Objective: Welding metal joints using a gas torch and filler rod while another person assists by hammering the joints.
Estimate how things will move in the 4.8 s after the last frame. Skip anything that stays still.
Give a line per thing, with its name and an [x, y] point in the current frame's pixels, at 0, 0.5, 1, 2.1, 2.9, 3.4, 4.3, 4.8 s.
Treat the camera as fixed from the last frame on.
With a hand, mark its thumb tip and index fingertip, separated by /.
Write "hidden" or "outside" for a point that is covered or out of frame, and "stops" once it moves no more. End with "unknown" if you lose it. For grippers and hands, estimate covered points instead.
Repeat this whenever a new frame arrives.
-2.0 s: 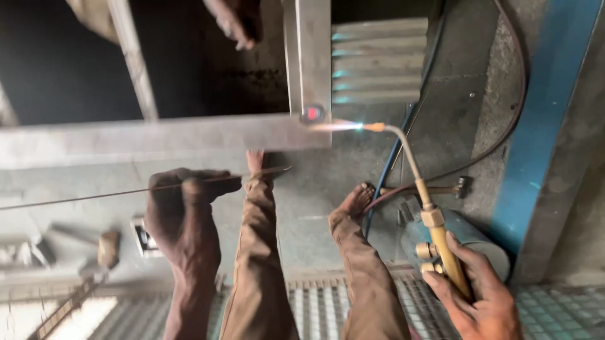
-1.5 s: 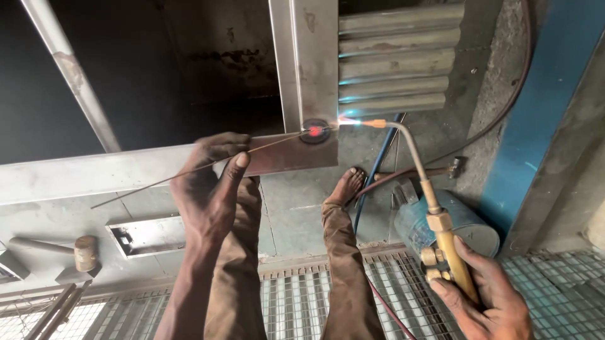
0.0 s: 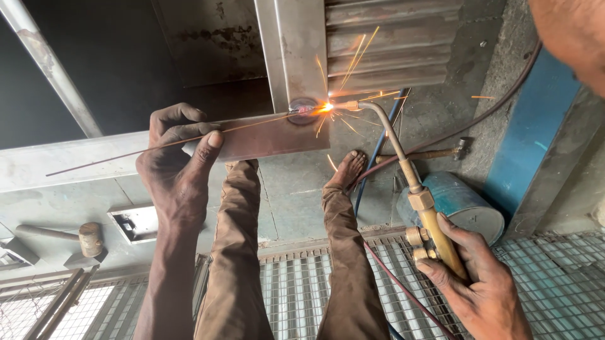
thin metal filler rod: [173, 144] [172, 143] [183, 142] stops

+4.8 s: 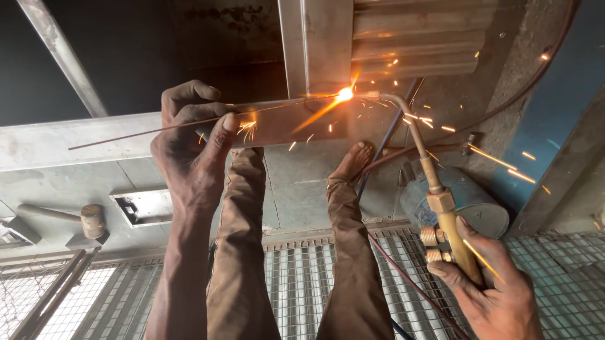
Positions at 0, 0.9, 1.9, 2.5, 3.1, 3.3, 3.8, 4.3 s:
brass gas welding torch: [441, 201] [438, 201] [432, 199] [431, 200] [426, 198] stops
thin metal filler rod: [201, 122] [202, 125] [207, 129] [206, 130] [208, 131] stops
left hand: [240, 119]/[233, 113] [243, 123]/[236, 114] [249, 127]/[240, 116] [249, 128]/[241, 117] [250, 129]/[243, 118] stops
right hand: [442, 263]/[458, 222] [437, 264]/[454, 223] [432, 262]/[451, 223] [430, 264]/[446, 223] [428, 263]/[442, 222] [424, 263]/[442, 221] [421, 264]/[441, 222] [419, 262]/[440, 221]

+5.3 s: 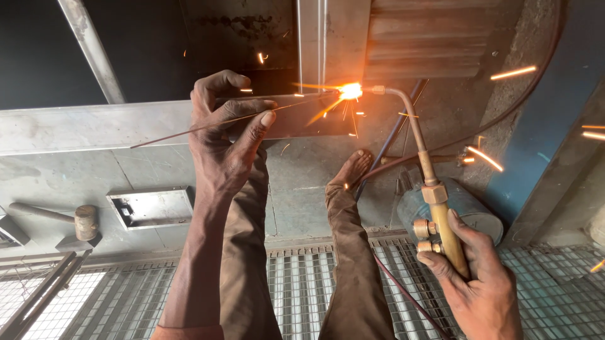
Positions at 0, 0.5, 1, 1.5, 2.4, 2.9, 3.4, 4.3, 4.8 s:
thin metal filler rod: [235, 119] [233, 117] [219, 113] [218, 114] [198, 108] [210, 108] [211, 107] [221, 110] [219, 111]
left hand: [278, 118]/[270, 106] [269, 117]/[263, 108] [253, 116]/[247, 111] [248, 116]/[244, 109] [217, 108]/[210, 104] [212, 108]/[209, 110] [217, 110]/[216, 105] [232, 111]/[232, 107] [232, 110]/[232, 108]
right hand: [428, 257]/[447, 218] [427, 257]/[447, 218] [424, 256]/[444, 216] [421, 256]/[442, 216] [424, 256]/[446, 217] [422, 256]/[444, 217] stops

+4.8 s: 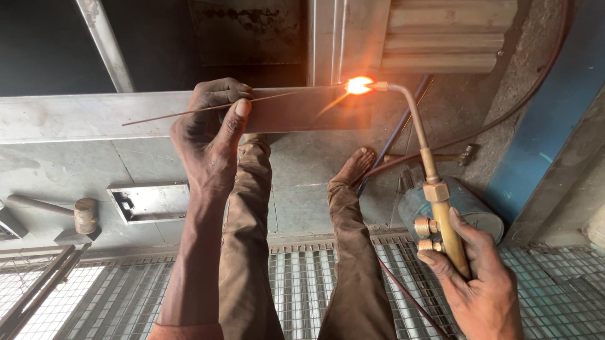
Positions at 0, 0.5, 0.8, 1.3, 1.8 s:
left hand: [248, 102]/[247, 100] [250, 104]/[250, 101] [258, 106]/[257, 102] stops

